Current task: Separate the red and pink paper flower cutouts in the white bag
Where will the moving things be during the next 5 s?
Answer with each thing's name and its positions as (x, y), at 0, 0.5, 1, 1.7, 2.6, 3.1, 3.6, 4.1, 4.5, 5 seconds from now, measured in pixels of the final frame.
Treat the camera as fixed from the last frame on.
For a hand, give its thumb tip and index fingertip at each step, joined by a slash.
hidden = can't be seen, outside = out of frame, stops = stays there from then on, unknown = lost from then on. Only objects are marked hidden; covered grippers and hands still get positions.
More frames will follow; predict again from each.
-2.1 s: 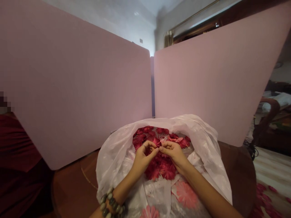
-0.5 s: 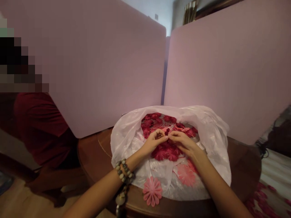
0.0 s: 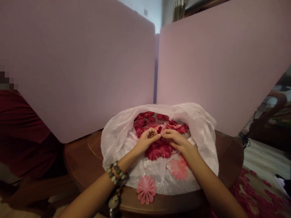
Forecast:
left hand: (162, 135)/(156, 136) (159, 133)/(156, 136) (159, 132)/(155, 136) (150, 131)/(147, 134) (157, 132)/(157, 130) (157, 132)/(158, 130) (159, 133)/(159, 133) (160, 134)/(160, 135) (158, 132)/(159, 135) (158, 131)/(156, 135)
right hand: (159, 135)/(162, 135) (160, 133)/(163, 134) (160, 132)/(162, 134) (163, 126)/(167, 131) (157, 133)/(162, 132) (158, 131)/(161, 131) (158, 132)/(160, 134) (158, 132)/(160, 134) (158, 132)/(160, 134) (161, 127)/(161, 130)

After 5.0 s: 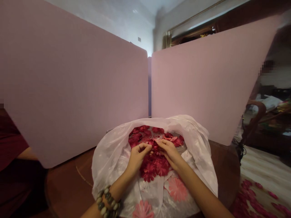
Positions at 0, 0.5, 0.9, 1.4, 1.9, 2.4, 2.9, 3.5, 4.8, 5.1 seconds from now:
left hand: (153, 146)/(152, 150) (149, 142)/(148, 146) (152, 145)/(151, 149) (142, 141)/(141, 144) (153, 147)/(151, 147) (152, 146)/(149, 145) (153, 146)/(153, 144) (151, 145)/(150, 147) (147, 141)/(147, 146) (153, 146)/(148, 150)
right hand: (156, 142)/(156, 145) (156, 143)/(158, 146) (153, 146)/(156, 150) (160, 140)/(163, 145) (154, 145)/(155, 146) (154, 145)/(154, 146) (155, 145)/(156, 145) (155, 145)/(156, 147) (160, 139)/(161, 141) (156, 144)/(155, 145)

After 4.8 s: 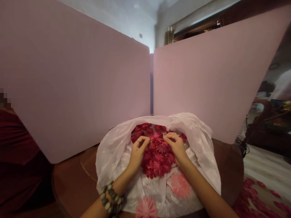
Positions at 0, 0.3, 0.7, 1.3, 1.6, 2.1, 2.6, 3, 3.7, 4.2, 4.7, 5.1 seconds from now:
stack of red paper flower cutouts: (157, 139) (155, 142) (155, 143) (156, 142) (155, 142) (159, 136) (155, 140) (154, 141) (156, 140) (154, 141) (159, 136) (161, 135)
left hand: (150, 139)/(149, 143) (155, 143)/(151, 148) (156, 144)/(153, 146) (158, 147)/(154, 149) (154, 143)/(153, 148) (142, 141)/(138, 145) (154, 143)/(154, 141) (154, 142)/(153, 144) (157, 144)/(155, 143) (151, 141)/(147, 144) (148, 142)/(145, 139) (157, 146)/(155, 142)
right hand: (163, 137)/(164, 139) (158, 141)/(158, 143) (157, 143)/(157, 145) (158, 145)/(159, 146) (159, 143)/(161, 144) (166, 136)/(167, 138) (158, 141)/(159, 143) (156, 143)/(156, 144) (158, 143)/(158, 144) (158, 142)/(159, 143) (165, 137)/(166, 138) (167, 135)/(167, 136)

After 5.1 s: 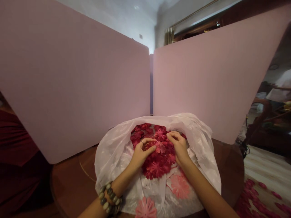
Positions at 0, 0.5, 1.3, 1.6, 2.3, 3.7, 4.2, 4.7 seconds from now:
stack of red paper flower cutouts: (161, 135) (155, 141) (155, 141) (154, 140) (159, 136) (152, 145) (149, 153) (151, 150)
red paper flower cutout: hidden hidden hidden (147, 141) (146, 142) (141, 141) (142, 141) hidden
left hand: (157, 147)/(154, 142) (156, 144)/(153, 145) (157, 145)/(153, 146) (144, 136)/(141, 138) (144, 137)/(141, 139) (140, 135)/(138, 137) (140, 134)/(137, 137) unknown
right hand: (167, 135)/(167, 136) (157, 142)/(157, 144) (156, 144)/(157, 145) (161, 139)/(162, 141) (166, 135)/(167, 136) (158, 142)/(158, 145) (154, 148)/(156, 150) (156, 144)/(158, 147)

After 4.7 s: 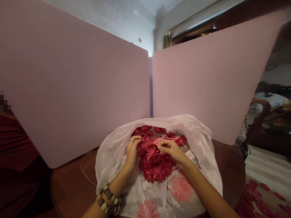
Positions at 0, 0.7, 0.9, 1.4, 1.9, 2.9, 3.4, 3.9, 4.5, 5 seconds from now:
stack of red paper flower cutouts: (152, 152) (155, 146) (156, 145) (157, 147) (157, 147) (161, 138) (155, 144) stops
right hand: (156, 146)/(158, 149) (157, 145)/(157, 147) (157, 145)/(158, 147) (157, 145)/(158, 148) (157, 146)/(158, 149) (168, 136)/(168, 137) (158, 144)/(158, 147) (158, 145)/(159, 148) stops

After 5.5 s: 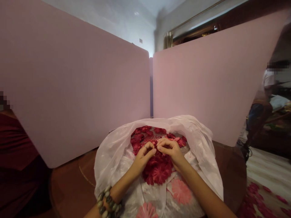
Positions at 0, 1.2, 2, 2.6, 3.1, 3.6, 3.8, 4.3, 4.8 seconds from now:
stack of red paper flower cutouts: (156, 146) (155, 145) (155, 147) (156, 146) (156, 147) (158, 145) (146, 146) (144, 146) hidden
small pink paper flower cutout: hidden hidden hidden hidden hidden hidden (157, 144) (154, 147) (152, 157)
left hand: (157, 149)/(153, 153) (152, 146)/(149, 144) (156, 148)/(154, 149) (149, 147)/(147, 144) (153, 144)/(154, 150) (156, 148)/(155, 148) (146, 141)/(142, 140) (153, 143)/(148, 151) (154, 144)/(154, 156)
right hand: (157, 147)/(158, 150) (154, 147)/(155, 144) (156, 143)/(164, 151) (155, 149)/(155, 144) (157, 141)/(159, 152) (154, 144)/(159, 153) (153, 148)/(159, 154) (155, 143)/(155, 144) (151, 152)/(152, 149)

